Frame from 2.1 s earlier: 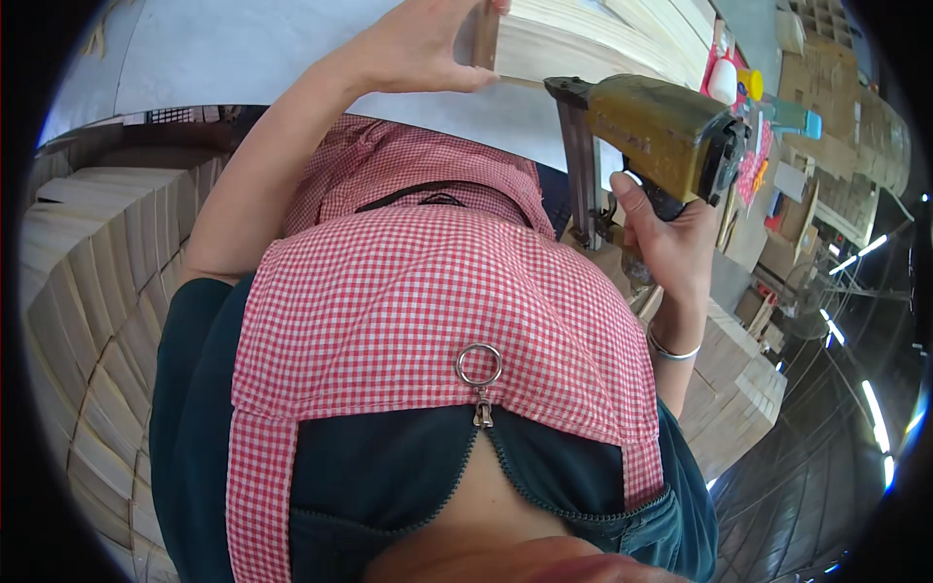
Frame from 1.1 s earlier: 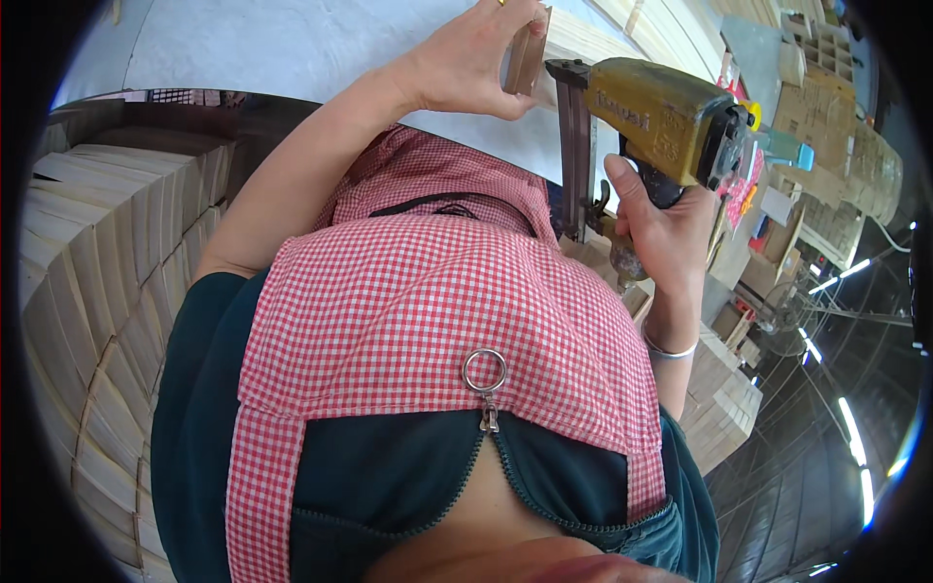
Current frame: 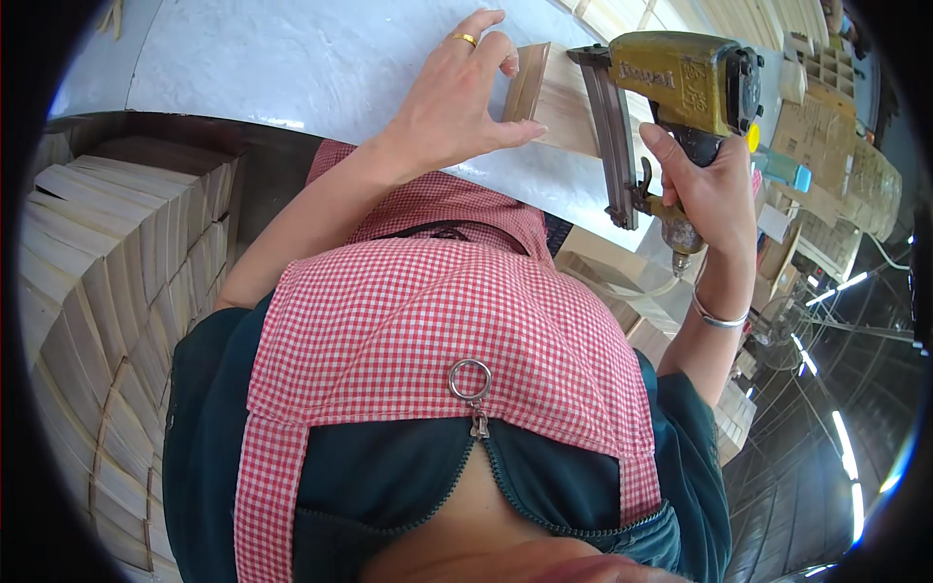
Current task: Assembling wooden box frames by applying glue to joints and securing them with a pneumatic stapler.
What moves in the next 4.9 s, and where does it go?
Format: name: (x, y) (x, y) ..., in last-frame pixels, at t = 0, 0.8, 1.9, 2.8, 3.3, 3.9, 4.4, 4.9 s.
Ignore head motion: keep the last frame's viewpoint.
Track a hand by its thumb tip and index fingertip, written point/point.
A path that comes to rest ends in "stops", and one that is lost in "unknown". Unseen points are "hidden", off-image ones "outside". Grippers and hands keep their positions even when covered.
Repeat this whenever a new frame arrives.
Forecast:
yellow pneumatic stapler: (678, 95) (740, 152) (718, 211) hidden hidden (690, 249) stops
assembled wooden box: (569, 99) (597, 115) outside hidden hidden hidden hidden hidden
grooved wooden frame strip: hidden hidden (577, 3) (577, 3) (577, 3) (577, 3) outside outside
left hand: (529, 125)/(507, 77) (576, 133)/(601, 99) (413, 4)/(428, 7) (249, 519)/outside unknown
right hand: (646, 128)/(659, 137) (696, 164)/(698, 177) (687, 221)/(708, 210) (568, 104)/(585, 85) (563, 92)/(577, 74) (584, 97)/(606, 71) (651, 104)/(655, 87) (690, 95)/(698, 75)

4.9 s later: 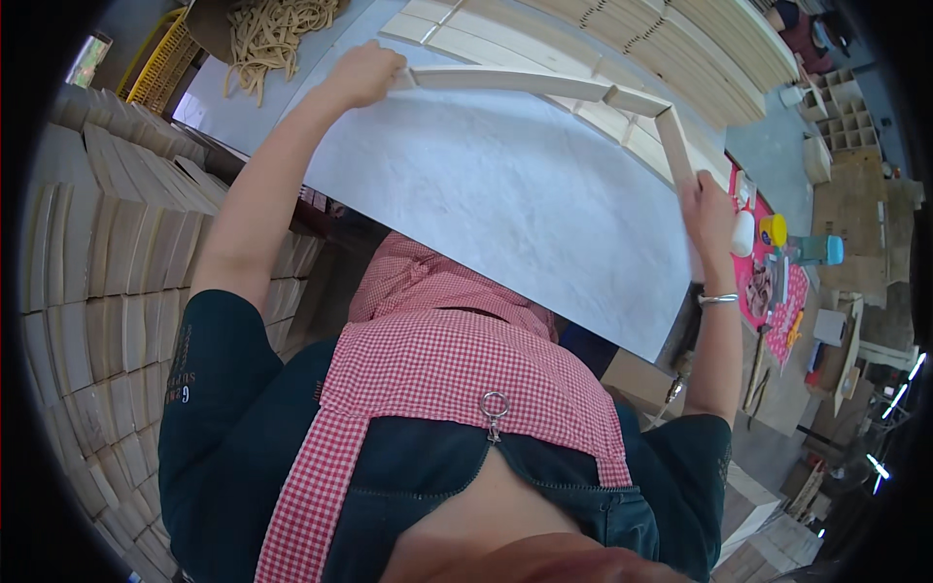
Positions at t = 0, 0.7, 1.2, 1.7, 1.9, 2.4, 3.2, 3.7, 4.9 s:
grooved wooden frame strip: (561, 85) (485, 163) (477, 167) (468, 157) (450, 159) (420, 161) (476, 165) (494, 166) (488, 170)
tan rubber band: hidden hidden hidden hidden hidden (305, 66) (409, 127) (468, 191) (494, 203)
left hand: (383, 79)/(396, 69) (411, 132)/(422, 113) (416, 151)/(428, 117) (404, 192)/(429, 140) (406, 201)/(413, 118) (414, 215)/(417, 133) (411, 198)/(408, 119) (409, 189)/(408, 116) (392, 179)/(395, 179)
right hand: (686, 192)/(689, 170) (498, 197)/(510, 191) (500, 195)/(511, 189) (501, 196)/(510, 185) (447, 127)/(451, 114) (304, 52)/(315, 54) (407, 140)/(413, 139) (478, 230)/(480, 229) (600, 201)/(596, 168)

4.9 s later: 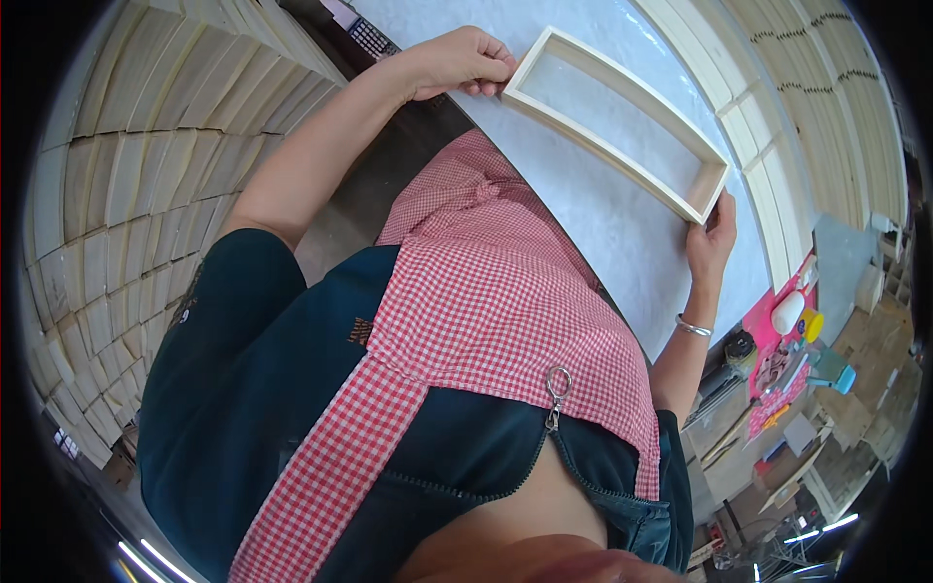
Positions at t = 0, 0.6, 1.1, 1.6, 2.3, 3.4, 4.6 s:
grooved wooden frame strip: (618, 124) (607, 123) (611, 140) (633, 150) (643, 155) stops
tan rubber band: (601, 157) (591, 155) (606, 150) (613, 178) (622, 182) (611, 162) (621, 181)
white glue bottle with red nozzle: (789, 310) (789, 310) (789, 310) (789, 310) (815, 314) (668, 151) (745, 268)
left hand: (505, 81)/(508, 82) (502, 78)/(508, 62) (516, 42)/(517, 55) (555, 88)/(560, 78) (556, 111)/(566, 78) (566, 115)/(578, 87) (557, 110)/(572, 81)
right hand: (696, 210)/(708, 178) (709, 224)/(707, 209) (725, 237)/(709, 230) (769, 267)/(770, 268) (811, 307)/(812, 319) (653, 155)/(707, 147) (735, 264)/(769, 280)

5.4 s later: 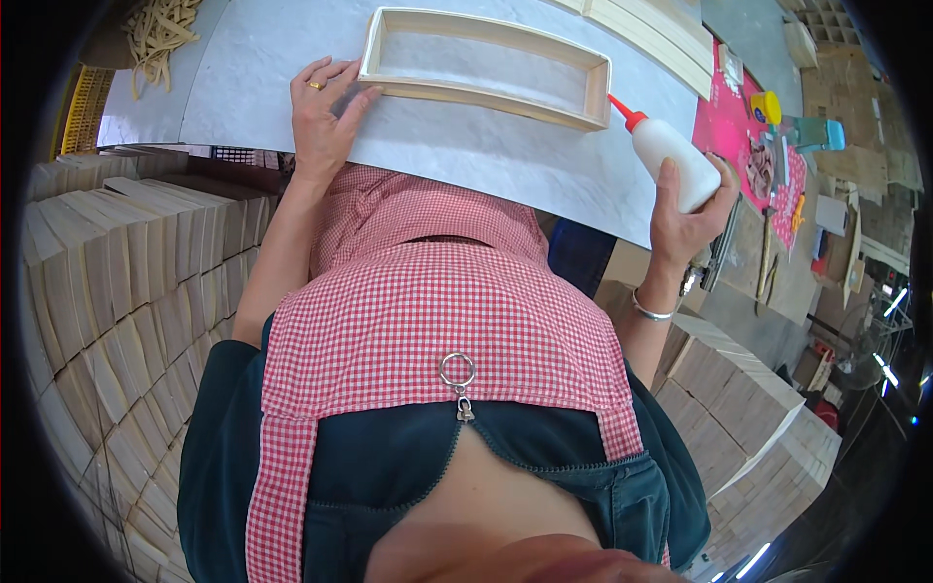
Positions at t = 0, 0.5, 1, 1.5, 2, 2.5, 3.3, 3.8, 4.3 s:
tan rubber band: (484, 101) (456, 95) (419, 91) (468, 98) (486, 103) stops
white glue bottle with red nozzle: (672, 160) (574, 135) (490, 104) (614, 158) (671, 190) (748, 100) (737, 108) stops
thin wooden panel: hidden hidden hidden hidden hidden hidden (787, 409) (789, 406) (574, 54)
left hand: (373, 91)/(364, 60) (382, 89)/(371, 60) (382, 89)/(373, 61) (378, 91)/(371, 61) (366, 91)/(357, 62) (329, 102)/(324, 79) (341, 92)/(337, 66) (350, 91)/(344, 62) (323, 57)/(337, 38)
right hand: (665, 160)/(709, 155) (579, 142)/(618, 121) (479, 111)/(532, 72) (608, 159)/(653, 145) (677, 192)/(711, 192) (738, 93)/(757, 110) (798, 396)/(788, 413) (802, 388)/(797, 407) (567, 110)/(597, 52)

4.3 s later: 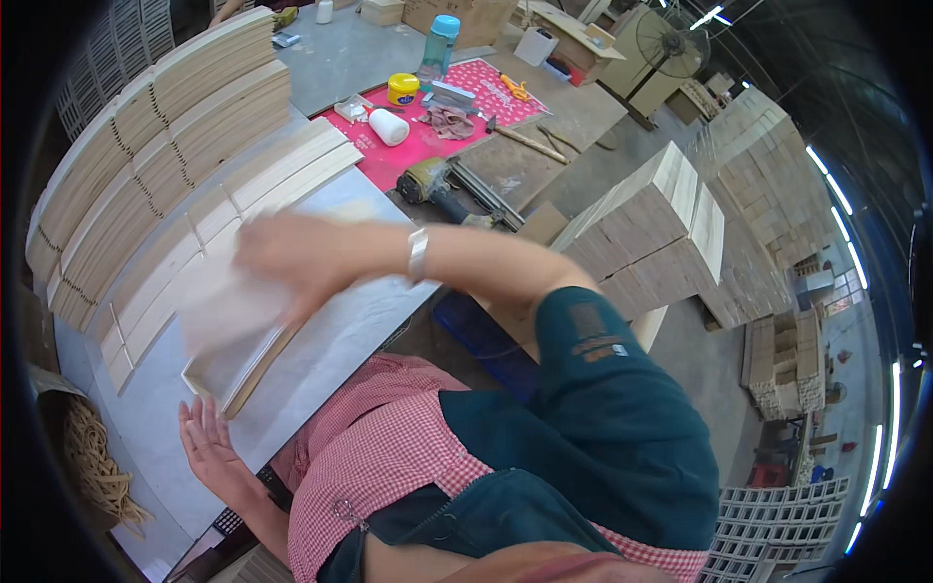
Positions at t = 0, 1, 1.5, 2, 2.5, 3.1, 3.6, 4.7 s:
grooved wooden frame strip: (245, 357) (245, 357) (262, 364) (264, 358) (262, 365) (276, 352) (271, 353) (257, 346)
tan rubber band: (262, 367) (261, 372) (260, 374) (263, 368) (262, 371) (276, 354) (273, 356) hidden
thin wooden panel: (255, 291) (220, 378) (239, 341) (241, 342) (242, 347) (253, 331) stops
left hand: (194, 429)/(188, 410) (211, 480)/(202, 456) (236, 429)/(217, 423) (224, 418)/(215, 418) (227, 420)/(217, 418) (224, 423)/(215, 420) (223, 427)/(216, 427) (307, 320)/(278, 307)
right hand: (291, 317)/(260, 274) (284, 356)/(230, 319) (298, 297)/(242, 275) (302, 290)/(251, 270) (296, 301)/(251, 278) (336, 264)/(320, 250) (336, 278)/(337, 277) (289, 261)/(289, 258)

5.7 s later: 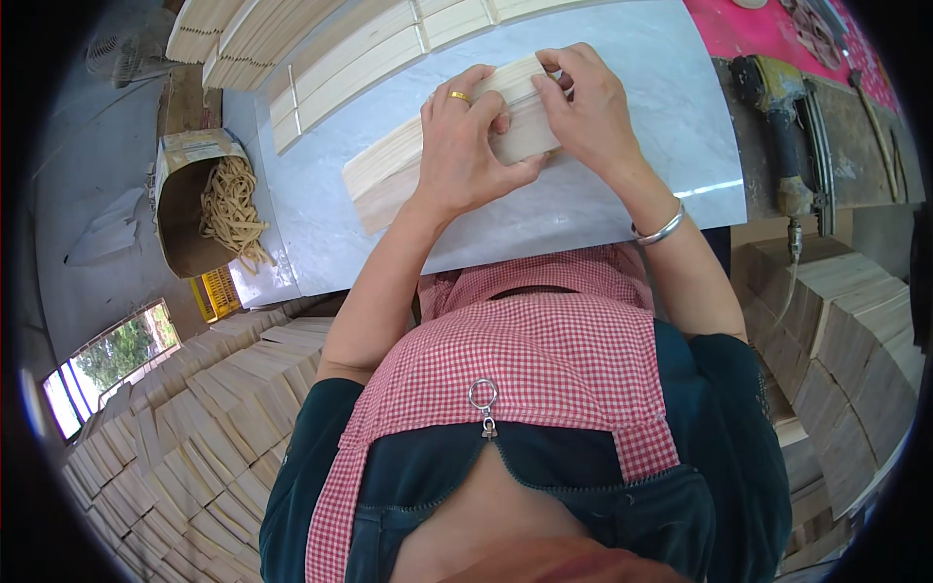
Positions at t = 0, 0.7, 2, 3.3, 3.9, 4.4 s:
grooved wooden frame strip: (455, 163) (459, 164) (458, 165) (461, 164) (467, 168) (473, 171)
left hand: (535, 159)/(498, 134) (552, 152)/(513, 125) (547, 149)/(513, 127) (560, 143)/(526, 119) (560, 130)/(529, 102) (566, 137)/(539, 103)
right hand: (545, 80)/(543, 66) (590, 138)/(585, 132) (581, 120)/(586, 130) (596, 140)/(595, 137) (704, 105)/(716, 81) (779, 124)/(808, 117)

